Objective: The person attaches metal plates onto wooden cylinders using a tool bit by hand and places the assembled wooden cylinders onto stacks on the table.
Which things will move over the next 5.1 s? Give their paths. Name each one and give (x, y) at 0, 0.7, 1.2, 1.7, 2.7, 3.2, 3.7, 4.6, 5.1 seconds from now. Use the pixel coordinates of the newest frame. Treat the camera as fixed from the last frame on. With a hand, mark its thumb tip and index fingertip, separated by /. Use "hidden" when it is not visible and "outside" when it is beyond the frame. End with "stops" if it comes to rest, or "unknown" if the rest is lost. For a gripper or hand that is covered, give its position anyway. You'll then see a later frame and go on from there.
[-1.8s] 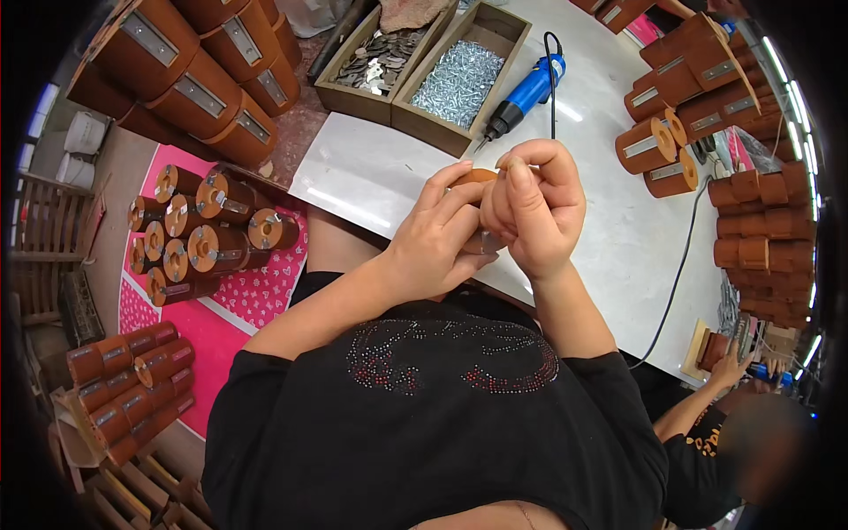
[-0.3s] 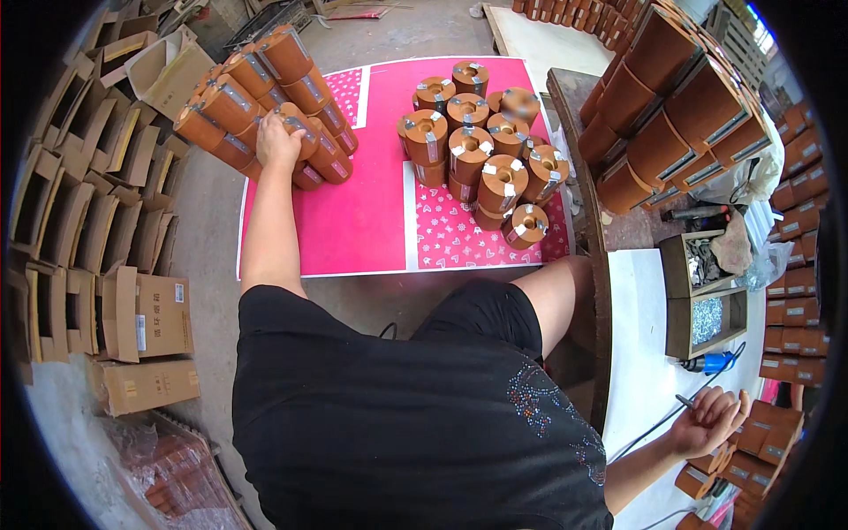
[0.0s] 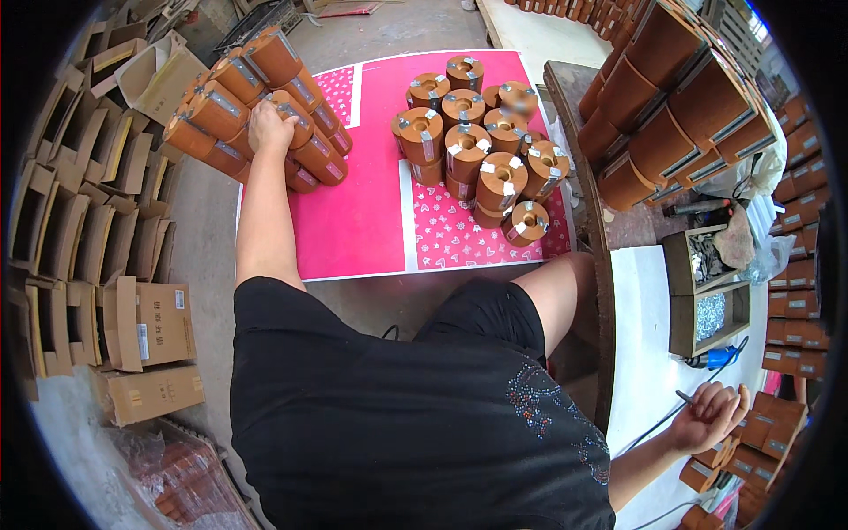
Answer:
slim metal tool bit: (686, 397) (683, 401) (679, 432) (677, 448) (663, 472) (656, 482) (654, 482) (649, 481) (625, 504)
brown wooden cylinder with metal plates: (526, 223) (526, 223) (526, 220) (528, 224) (670, 403) (680, 397) (687, 384) (679, 374) (665, 391)
left hand: (293, 118)/(270, 103) (320, 102)/(297, 86) (530, 241)/(539, 216) (528, 236)/(525, 217) (646, 390)/(669, 391) (654, 403)/(673, 402) (659, 391)/(687, 378) (662, 368)/(677, 379) (654, 388)/(671, 383)
right hand: (734, 402)/(742, 382) (733, 410)/(740, 390) (723, 447)/(731, 431) (717, 462)/(722, 450) unknown

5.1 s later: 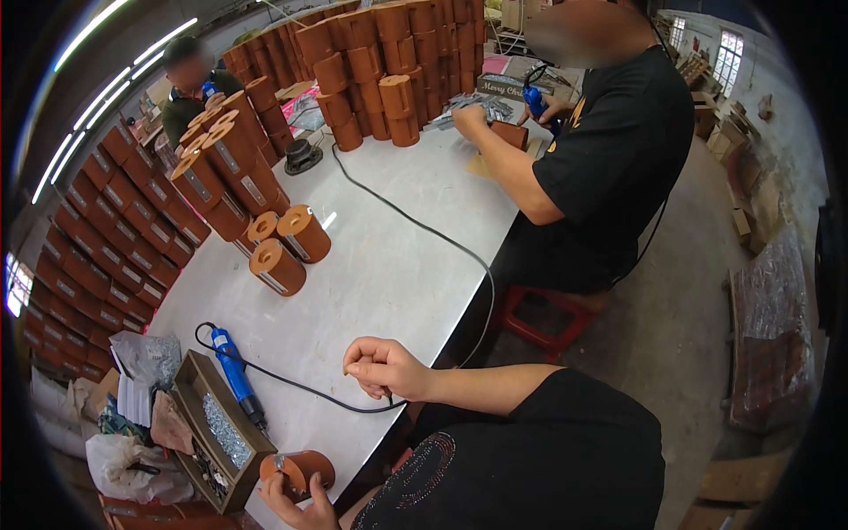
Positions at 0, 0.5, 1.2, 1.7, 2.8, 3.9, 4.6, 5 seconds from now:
slim metal tool bit: (390, 397) (384, 407) (366, 416) (284, 483) hidden hidden hidden hidden
brown wooden cylinder with metal plates: (297, 474) (273, 467) (285, 459) (291, 461) (317, 467) hidden (289, 452) (290, 460)
left hand: (307, 479)/(287, 479) (297, 482)/(280, 472) (310, 466)/(290, 460) (322, 462)/(298, 457) (311, 465)/(295, 459) (311, 463)/(291, 459) (318, 454)/(293, 450) (321, 462)/(299, 460)
right hand: (350, 367)/(352, 372) (362, 357)/(355, 361) (338, 368)/(332, 375) (250, 446)/(246, 449) (252, 481)/(257, 476) (247, 472)/(242, 458) (241, 448)/(241, 450) (248, 462)/(248, 462)

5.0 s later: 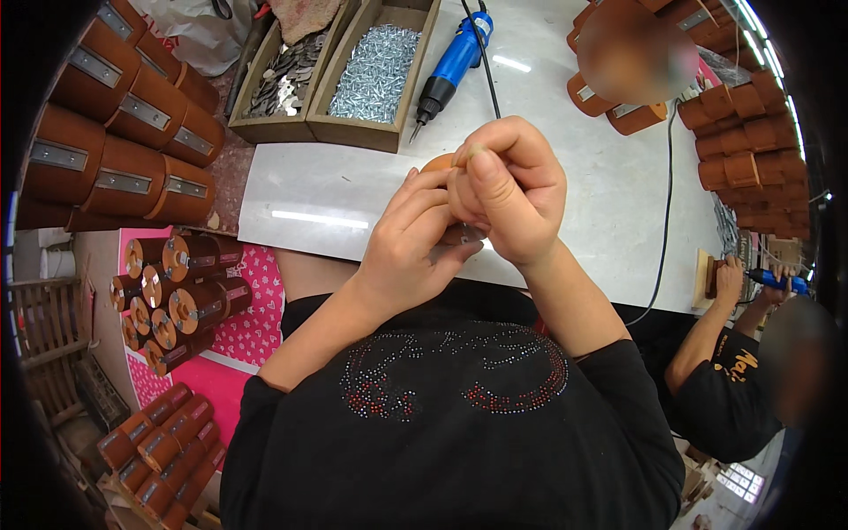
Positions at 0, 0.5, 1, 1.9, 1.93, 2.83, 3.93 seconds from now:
slim metal tool bit: hidden hidden (595, 244) (455, 223) (454, 223) (459, 219) (548, 259)
brown wooden cylinder with metal plates: (448, 196) (463, 197) (273, 303) (140, 470) (139, 468) (140, 464) hidden
left hand: (469, 242)/(467, 216) (473, 238)/(475, 207) (299, 335)/(262, 324) (131, 467)/(130, 476) (131, 467)/(130, 477) (133, 461)/(129, 472) (162, 355)/(156, 358)
right hand: (477, 159)/(469, 155) (511, 154)/(498, 153) (691, 199)/(663, 178) (526, 114)/(483, 123) (529, 113)/(486, 122) (529, 119)/(485, 121) (629, 201)/(622, 183)

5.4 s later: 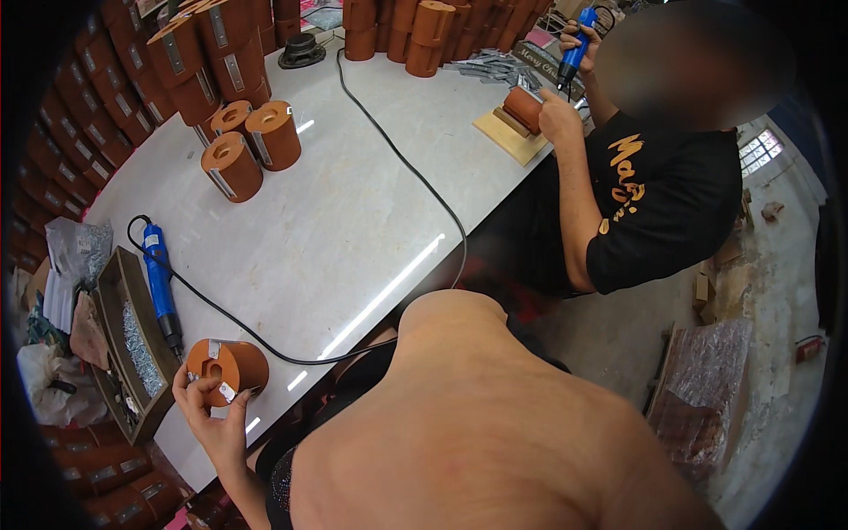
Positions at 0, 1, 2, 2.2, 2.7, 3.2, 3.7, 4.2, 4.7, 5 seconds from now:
slim metal tool bit: hidden hidden (221, 391) (211, 405) (201, 405) (202, 424) (199, 403) (196, 405) (193, 417) (192, 426)
left hand: (244, 395)/(215, 383) (241, 397)/(213, 382) (248, 390)/(221, 374) (249, 392)/(223, 377) (247, 388)/(224, 376) (249, 382)/(231, 377) (236, 380)/(232, 378) (255, 386)/(228, 374) (254, 385)/(229, 377) (246, 404)/(225, 388)
right hand: (306, 421)/(209, 392) outside (179, 337)/(169, 327) (169, 350)/(161, 345) (161, 353)/(158, 353) (172, 396)/(159, 391) (173, 382)/(168, 370) (168, 360)/(165, 359) (181, 396)/(177, 390) (166, 385)/(160, 387)

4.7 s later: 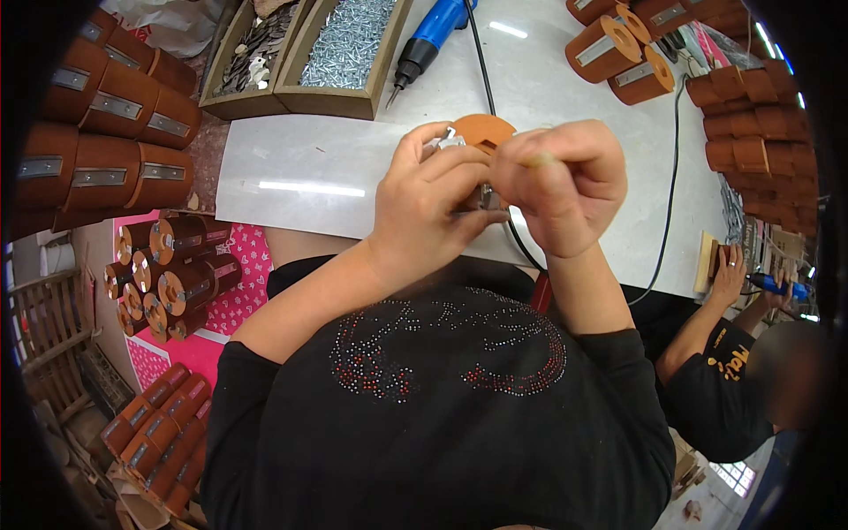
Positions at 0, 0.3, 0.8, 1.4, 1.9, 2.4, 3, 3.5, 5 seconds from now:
slim metal tool bit: (502, 198) (506, 209) (528, 212) (492, 219) hidden hidden hidden hidden (613, 248)
brown wooden cylinder with metal plates: (477, 159) (482, 176) (478, 181) (464, 177) hidden hidden hidden hidden (465, 174)
left hand: (489, 213)/(488, 181) (466, 218)/(475, 185) (493, 222)/(483, 188) (477, 228)/(475, 197) (455, 209)/(458, 160) (446, 202)/(449, 163) (475, 217)/(489, 174) (475, 207)/(489, 168) (447, 215)/(452, 178)
right hand: (528, 163)/(526, 150) (589, 154)/(570, 138) (620, 158)/(608, 147) (558, 160)/(539, 134) (458, 128)/(458, 82) (454, 121)/(461, 83) (478, 115)/(467, 108) (480, 117)/(469, 112) (705, 215)/(697, 205)

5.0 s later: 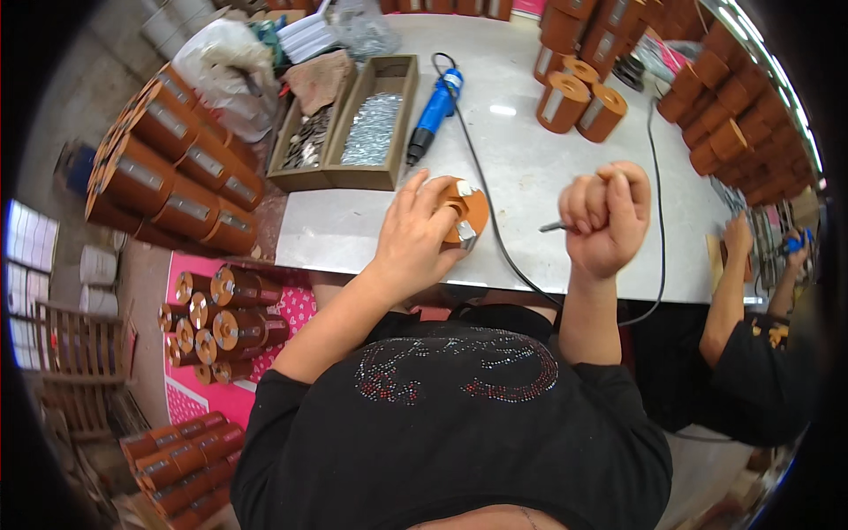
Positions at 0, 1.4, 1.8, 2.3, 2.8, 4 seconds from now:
slim metal tool bit: (554, 227) (403, 221) (384, 231) (376, 240) (382, 251) (562, 268)
brown wooden cylinder with metal plates: (458, 213) (204, 400) stops
brown wooden cylinder with metal plates: (180, 351) (180, 351) (180, 351) (180, 351) (183, 350) (446, 226)
left hand: (455, 253)/(453, 220) (211, 392)/(199, 396) (214, 393)/(204, 396) (209, 390)/(199, 397) (199, 349)/(184, 349) (451, 261)/(445, 226)
right hand: (619, 179)/(604, 172) (396, 140)/(380, 146) (360, 156)/(357, 162) (358, 166)/(349, 170) (377, 173)/(362, 177) (618, 216)/(602, 212)

